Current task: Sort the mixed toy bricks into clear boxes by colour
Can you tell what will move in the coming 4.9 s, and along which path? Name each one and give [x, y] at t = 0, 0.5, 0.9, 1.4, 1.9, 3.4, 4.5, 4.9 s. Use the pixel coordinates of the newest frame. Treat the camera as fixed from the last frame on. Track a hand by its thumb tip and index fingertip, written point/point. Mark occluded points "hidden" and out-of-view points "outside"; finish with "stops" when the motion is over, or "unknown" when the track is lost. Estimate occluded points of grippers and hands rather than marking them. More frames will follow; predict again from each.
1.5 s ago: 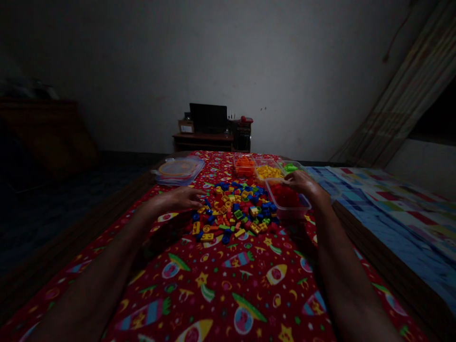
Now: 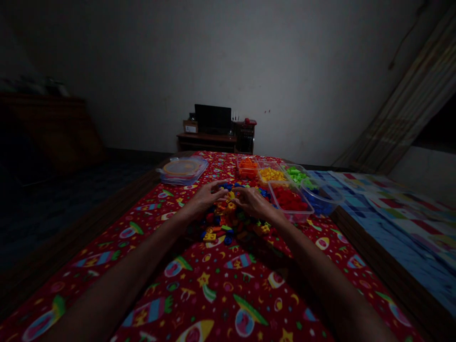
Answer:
pile of mixed toy bricks: [232, 215] [232, 215] [232, 215] [232, 215] [232, 215] [232, 215] [236, 203] [239, 209]
handful of yellow bricks: [232, 196] [271, 165] hidden hidden hidden hidden hidden hidden
handful of yellow bricks: hidden hidden hidden hidden [238, 196] [272, 165] hidden hidden
left hand: [229, 191]/[228, 182] [214, 187]/[215, 185] [211, 196]/[212, 191] [205, 212]/[214, 207] [211, 200]/[215, 192] [225, 188]/[225, 186] [249, 223]/[254, 216] [231, 203]/[234, 198]
right hand: [234, 201]/[231, 196] [267, 166]/[271, 168] [255, 177]/[254, 180] [245, 197]/[243, 201] [243, 199]/[238, 201] [268, 165]/[271, 169] [262, 193]/[255, 191] [273, 201]/[268, 201]

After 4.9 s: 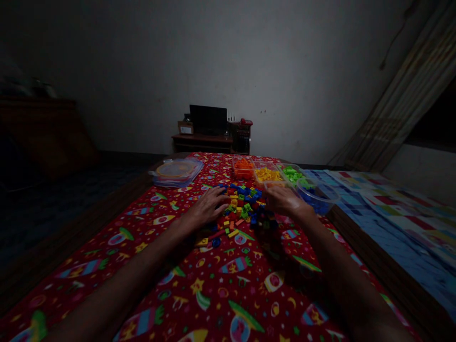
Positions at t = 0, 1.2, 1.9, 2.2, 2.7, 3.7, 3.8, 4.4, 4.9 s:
handful of blue bricks: hidden hidden [180, 194] [210, 197] [221, 200] [301, 171] [310, 173] hidden hidden
left hand: [227, 206]/[229, 200] [201, 193]/[204, 191] [188, 197]/[186, 193] [218, 200]/[217, 198] [225, 203]/[228, 198] [231, 199]/[235, 194] [240, 210]/[246, 203] [241, 224]/[248, 220] [215, 192]/[218, 190]
right hand: [269, 202]/[264, 202] [254, 203]/[248, 198] [248, 204]/[244, 202] [247, 202]/[247, 207] [245, 202]/[242, 202] [299, 175]/[297, 169] [309, 177]/[308, 172] [263, 191]/[260, 191] [214, 248]/[202, 234]

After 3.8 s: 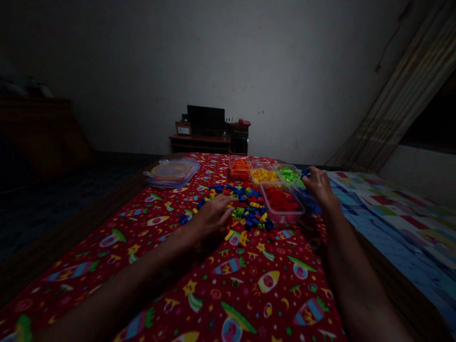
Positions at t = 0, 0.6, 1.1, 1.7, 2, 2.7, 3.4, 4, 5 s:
pile of mixed toy bricks: [232, 215] [226, 206] [230, 210] [221, 207] [223, 211] stops
left hand: [235, 211]/[241, 204] [235, 225]/[243, 221] [209, 193]/[214, 191] [209, 201]/[211, 191] [209, 201]/[214, 192] [217, 214]/[220, 213] [222, 205]/[223, 204] [222, 223]/[218, 221] [220, 218]/[219, 217]
right hand: [305, 178]/[303, 173] [258, 191]/[255, 192] [207, 249]/[196, 235] [224, 223]/[216, 212] [239, 196]/[233, 191] [233, 221]/[232, 220] [232, 199]/[233, 200] [241, 198]/[232, 195] [229, 215]/[226, 214]

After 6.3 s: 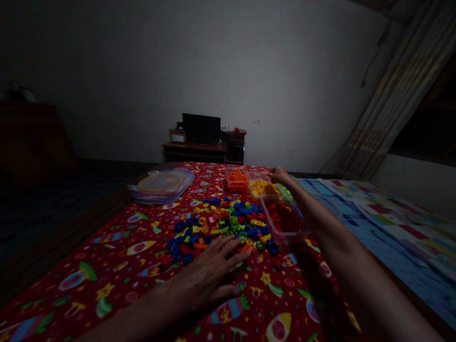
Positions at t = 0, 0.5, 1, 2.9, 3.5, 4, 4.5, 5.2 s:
handful of yellow bricks: hidden hidden hidden hidden [221, 207] [243, 199] hidden hidden
left hand: [235, 290]/[251, 258] [228, 274]/[249, 262] [229, 276]/[249, 261] unknown

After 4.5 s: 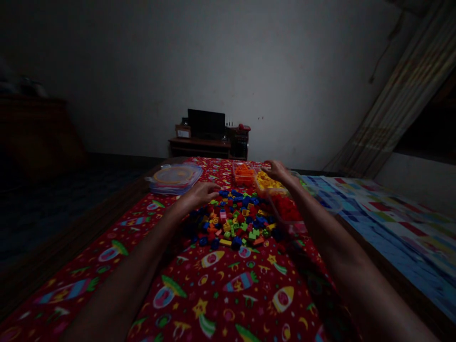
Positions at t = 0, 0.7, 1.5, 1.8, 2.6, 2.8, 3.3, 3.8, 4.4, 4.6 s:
pile of mixed toy bricks: [234, 222] [234, 222] [234, 222] [234, 222] [234, 222] [234, 222] [234, 222] [234, 222] [226, 227] [226, 230]
handful of yellow bricks: hidden hidden hidden hidden [233, 207] [237, 202] [244, 199] [265, 175] hidden hidden
left hand: [218, 194]/[221, 192] [204, 204]/[210, 205] [211, 223]/[215, 223] [216, 218]/[213, 220] [233, 212]/[233, 213] [238, 203]/[238, 206] [238, 193]/[234, 198] [210, 188]/[209, 192] [215, 197]/[213, 190] [217, 196]/[220, 190]

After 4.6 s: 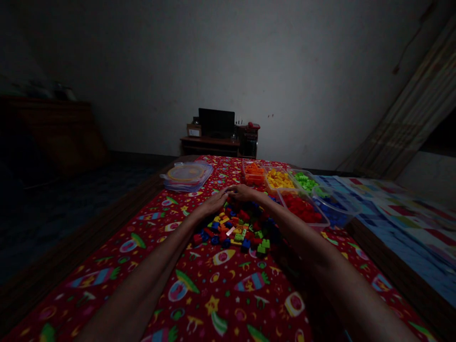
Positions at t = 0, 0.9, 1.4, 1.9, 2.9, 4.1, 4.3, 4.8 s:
pile of mixed toy bricks: [237, 228] [248, 228] [248, 228] [248, 228] [248, 228] [248, 228] [248, 228] [243, 217]
handful of blue bricks: hidden [238, 206] [240, 196] [234, 202] [239, 190] hidden hidden hidden
handful of blue bricks: hidden [253, 206] [271, 191] [255, 206] [259, 202] hidden hidden hidden
left hand: [228, 194]/[230, 188] [238, 211]/[244, 208] [241, 198]/[246, 194] [235, 208]/[239, 205] [248, 193]/[249, 182] [268, 208]/[273, 204] [304, 277]/[311, 271] [276, 242]/[277, 243]
right hand: [228, 194]/[225, 194] [257, 210]/[255, 212] [267, 194]/[263, 190] [258, 218]/[257, 215] [255, 191]/[254, 199] [327, 180]/[327, 183] [316, 173]/[313, 176] [294, 179]/[290, 182]

